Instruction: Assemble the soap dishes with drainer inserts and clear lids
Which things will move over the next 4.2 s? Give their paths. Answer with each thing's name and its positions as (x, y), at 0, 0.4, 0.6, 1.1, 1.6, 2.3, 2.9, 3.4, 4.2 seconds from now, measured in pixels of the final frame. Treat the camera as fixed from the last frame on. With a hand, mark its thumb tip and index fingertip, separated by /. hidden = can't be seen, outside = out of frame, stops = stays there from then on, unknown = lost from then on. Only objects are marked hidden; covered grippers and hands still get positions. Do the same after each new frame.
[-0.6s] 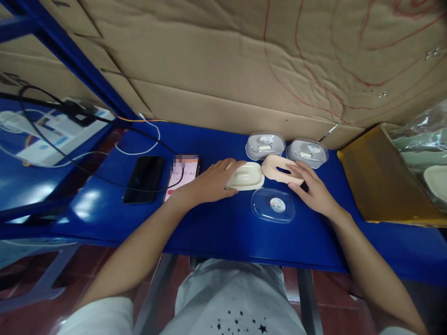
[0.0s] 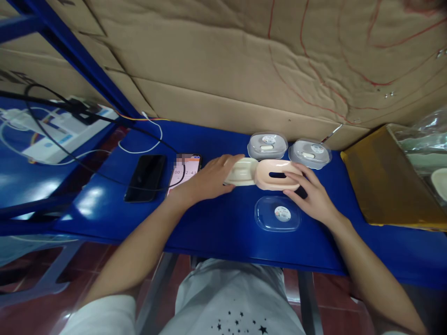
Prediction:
peach drainer insert: (277, 175) (282, 173) (281, 174) (267, 172) (269, 177) stops
cream soap dish base: (241, 172) (235, 175) (236, 180) (237, 195) (233, 196) stops
grey drainer insert: (267, 147) (267, 147) (267, 147) (267, 147) (258, 145) (260, 148) (244, 142) (222, 135) (219, 134)
clear lid with sticker: (268, 143) (268, 143) (268, 143) (268, 143) (260, 139) (284, 137) (276, 149) stops
clear lid with sticker: (312, 151) (312, 151) (312, 151) (312, 151) (312, 151) (312, 151) (316, 151) (320, 155) (330, 164)
left hand: (233, 185)/(244, 158) (220, 188)/(235, 163) (219, 192)/(236, 168) (234, 214)/(248, 177) (249, 186)/(257, 167) (246, 160)/(254, 148) (241, 150)/(239, 143) (222, 145)/(218, 138) (220, 144)/(211, 136)
right hand: (286, 191)/(284, 173) (289, 189)/(287, 171) (286, 189)/(285, 169) (284, 177)/(281, 157) (260, 152)/(256, 133) (281, 137)/(276, 133) (308, 161)/(306, 145) unknown

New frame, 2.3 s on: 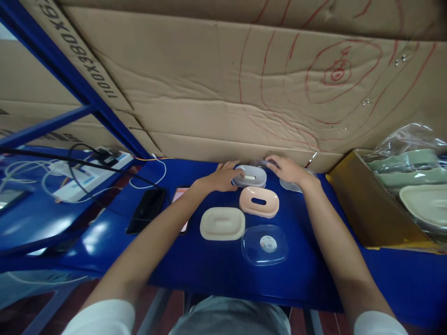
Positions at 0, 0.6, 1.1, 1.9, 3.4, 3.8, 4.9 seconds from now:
peach drainer insert: (259, 202) (259, 202) (259, 202) (259, 202) (259, 202) (259, 202) (249, 211)
cream soap dish base: (223, 223) (223, 223) (223, 223) (223, 223) (223, 223) (222, 225) (246, 223)
grey drainer insert: (249, 176) (233, 173) (215, 168) (213, 168) (223, 169) stops
clear lid with sticker: (267, 166) (261, 177) stops
grey drainer insert: (296, 182) (296, 182) (296, 182) (292, 187) (308, 177) stops
clear lid with sticker: (298, 178) (298, 176) (301, 180) (306, 188) stops
left hand: (237, 188)/(244, 177) (231, 179)/(230, 174) (216, 176)/(212, 170) (213, 176)/(206, 169) (228, 191)/(229, 186) (215, 241)/(233, 208) (236, 233)/(244, 199)
right hand: (265, 165)/(263, 162) (295, 185)/(292, 171) unknown

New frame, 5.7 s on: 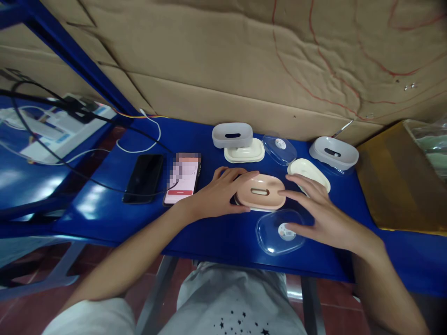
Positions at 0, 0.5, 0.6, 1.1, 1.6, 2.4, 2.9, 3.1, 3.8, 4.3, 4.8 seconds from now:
peach drainer insert: (261, 192) (262, 191) (262, 192) (262, 193) (262, 196) (263, 197) (261, 194) (260, 195) (260, 194) (253, 205) (260, 193)
clear lid with sticker: (281, 232) (284, 238) (289, 248) (284, 192) (293, 171) (287, 172) (287, 172) (287, 172) (291, 173) (272, 193) (261, 190)
left hand: (249, 209)/(260, 174) (249, 209)/(257, 172) (249, 209)/(258, 172) (251, 214)/(259, 175) (248, 214)/(260, 176) (248, 212)/(260, 179) (246, 207)/(262, 183) (247, 212)/(259, 176) (247, 214)/(255, 165) (241, 224)/(253, 172) (248, 212)/(261, 179)
right hand: (287, 224)/(277, 197) (301, 257)/(279, 224) (308, 265)/(286, 227) (291, 214)/(295, 183) (290, 186)/(302, 166) (272, 216)/(272, 183) (272, 211)/(268, 188) (271, 216)/(270, 183) (290, 195)/(300, 167) (280, 217)/(288, 181) (275, 211)/(273, 182)

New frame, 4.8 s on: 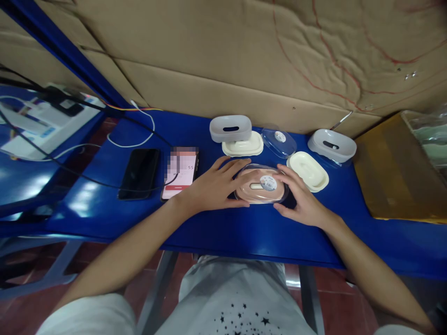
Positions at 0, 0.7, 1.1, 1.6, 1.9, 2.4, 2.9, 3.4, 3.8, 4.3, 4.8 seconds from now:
peach drainer insert: (259, 187) (258, 186) (258, 186) (258, 187) (258, 185) (261, 184) (252, 185) (248, 180) (240, 167) (230, 156) (230, 156)
clear lid with sticker: (261, 183) (260, 183) (259, 184) (260, 184) (259, 183) (261, 182) (254, 183) (249, 178) (241, 164) (231, 153) (231, 153)
grey drainer insert: (332, 145) (332, 145) (332, 145) (332, 145) (332, 145) (332, 145) (332, 145) (332, 145) (332, 145) (310, 161) (298, 186)
cream soap dish base: (308, 171) (308, 171) (308, 171) (308, 171) (308, 171) (308, 171) (306, 171) (303, 176) (283, 199) (283, 201) (275, 207)
left hand: (248, 206)/(261, 172) (246, 201)/(261, 172) (246, 202)/(258, 172) (245, 202)/(257, 172) (248, 204)/(257, 169) (250, 202)/(260, 168) (240, 199)/(251, 171) (236, 194)/(248, 168) (230, 181)/(240, 154) (259, 217)/(264, 203) (257, 212)/(269, 186)
right hand: (274, 204)/(273, 176) (272, 203)/(268, 177) (270, 203)/(265, 180) (270, 204)/(265, 182) (269, 204)/(265, 182) (268, 203)/(275, 164) (305, 176)/(309, 154) (300, 188)/(302, 161) (310, 172)/(312, 150) (305, 172)/(303, 160) (297, 205)/(296, 169)

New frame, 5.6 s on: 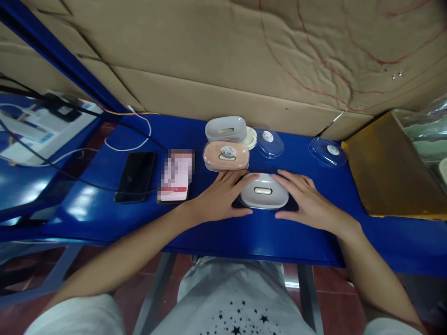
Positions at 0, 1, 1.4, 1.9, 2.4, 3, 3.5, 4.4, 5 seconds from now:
cream soap dish base: (244, 139) (244, 139) (244, 139) (244, 139) (244, 139) (246, 136) (280, 144) (268, 197) (265, 197)
clear lid with sticker: (268, 143) (283, 172) (261, 189) (262, 189) (267, 186) (267, 183) (269, 182) (260, 156) (260, 156)
grey drainer insert: (264, 191) (262, 193) (261, 192) (262, 192) (267, 188) (267, 186) (269, 185) (260, 159) (260, 159)
left hand: (251, 210)/(260, 178) (249, 209)/(257, 171) (249, 208)/(255, 169) (249, 208)/(257, 172) (249, 197)/(257, 177) (243, 180)/(243, 162) (251, 195)/(258, 174) (252, 210)/(261, 196) (247, 209)/(258, 191)
right hand: (278, 212)/(274, 174) (284, 187)/(286, 163) (271, 209)/(263, 185) (270, 208)/(263, 184) (316, 162)/(326, 144) (254, 150)/(246, 142) (287, 158)/(280, 157) (313, 166)/(316, 149) (321, 172)/(326, 150)

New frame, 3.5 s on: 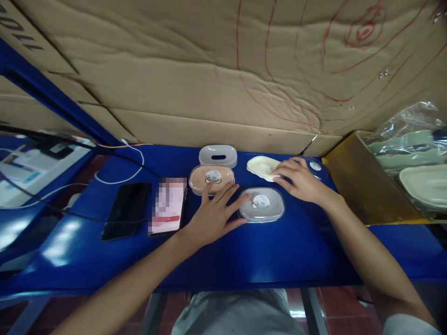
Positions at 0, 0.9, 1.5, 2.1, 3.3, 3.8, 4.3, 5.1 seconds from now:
cream soap dish base: (265, 168) (260, 219) (257, 219) (260, 223) (254, 223) stops
clear lid with sticker: (261, 203) (250, 178) stops
grey drainer insert: (261, 206) (250, 181) stops
clear lid with sticker: (311, 167) (311, 169) (310, 177) (261, 219) (255, 220) (255, 220) (290, 192) (277, 192)
left hand: (245, 217)/(249, 196) (246, 233)/(254, 217) (242, 232)/(251, 213) (249, 239)/(257, 204) (247, 241)/(257, 206) (246, 240)/(256, 206) (242, 237)/(251, 215) (244, 239)/(250, 216)
right hand: (274, 178)/(269, 178) (300, 183)/(300, 167) (307, 189)/(309, 168) (266, 240)/(259, 212) (259, 241)/(252, 211) (260, 240)/(252, 210) (292, 204)/(289, 184) (227, 168)/(222, 158)

